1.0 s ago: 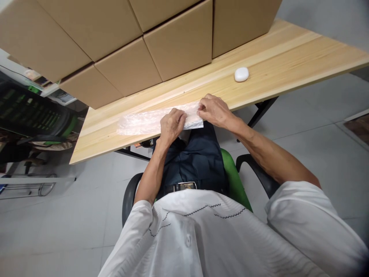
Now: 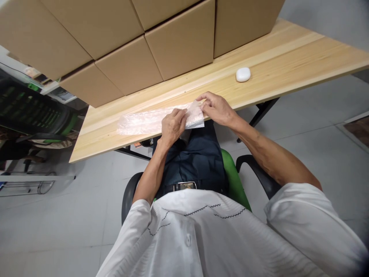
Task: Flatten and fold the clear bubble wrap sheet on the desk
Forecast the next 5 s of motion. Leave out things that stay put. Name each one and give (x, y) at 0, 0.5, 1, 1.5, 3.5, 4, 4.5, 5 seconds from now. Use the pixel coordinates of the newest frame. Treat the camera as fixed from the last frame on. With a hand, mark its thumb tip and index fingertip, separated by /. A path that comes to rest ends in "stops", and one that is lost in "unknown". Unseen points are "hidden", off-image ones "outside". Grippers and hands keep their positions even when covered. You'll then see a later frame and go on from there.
clear bubble wrap sheet: (161, 120) (162, 119) (162, 120) (166, 119) (168, 110) stops
left hand: (184, 115)/(187, 112) (182, 102)/(182, 109) (183, 110)/(188, 107) (189, 119)/(194, 116) (163, 115)/(162, 110) (160, 115)/(160, 109) (168, 120)/(169, 119) (167, 120)/(164, 113)
right hand: (198, 109)/(193, 103) (198, 112)/(191, 113) (198, 110)/(193, 112) (202, 106)/(200, 104) (194, 83)/(200, 93) unknown

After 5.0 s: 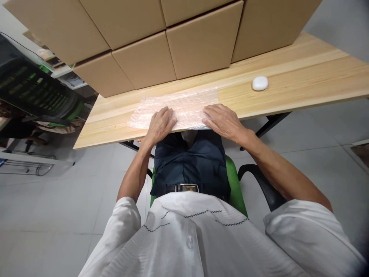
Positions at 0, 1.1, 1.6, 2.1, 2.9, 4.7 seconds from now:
clear bubble wrap sheet: (176, 110) (185, 113) (188, 114) (187, 112) (185, 113) (189, 110)
left hand: (175, 119)/(173, 112) (152, 132)/(158, 125) (148, 135)/(153, 129) (147, 133)/(150, 126) (155, 116)/(156, 109) (161, 111)/(162, 112)
right hand: (203, 121)/(199, 114) (222, 125)/(212, 122) (226, 122)/(215, 117) (230, 116)/(216, 112) (210, 105)/(207, 102) (210, 95)/(209, 96)

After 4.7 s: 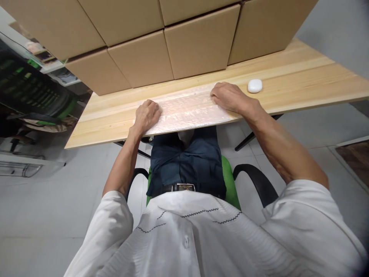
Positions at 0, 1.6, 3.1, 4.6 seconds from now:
left hand: (158, 111)/(159, 111) (162, 111)/(161, 105) (163, 98)/(163, 99) (165, 119)/(166, 120)

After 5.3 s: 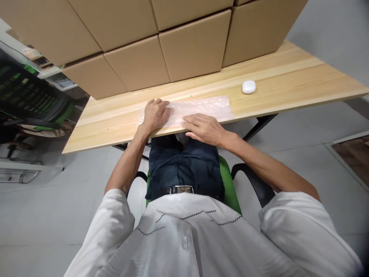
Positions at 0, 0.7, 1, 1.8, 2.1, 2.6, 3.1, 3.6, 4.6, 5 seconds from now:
left hand: (165, 109)/(169, 106) (168, 120)/(173, 112) (169, 120)/(173, 111) (171, 120)/(173, 108) (171, 119)/(174, 109) (171, 119)/(174, 110) (168, 120)/(171, 115) (165, 121)/(167, 121) (184, 115)/(181, 104) (168, 118)/(165, 108)
right hand: (187, 132)/(181, 126) (176, 132)/(176, 121) (177, 132)/(177, 123) (212, 115)/(215, 120) (224, 115)/(224, 112) (204, 114)/(203, 97) (200, 118)/(195, 111) (201, 119)/(194, 114) (199, 125)/(198, 113) (200, 123)/(197, 113)

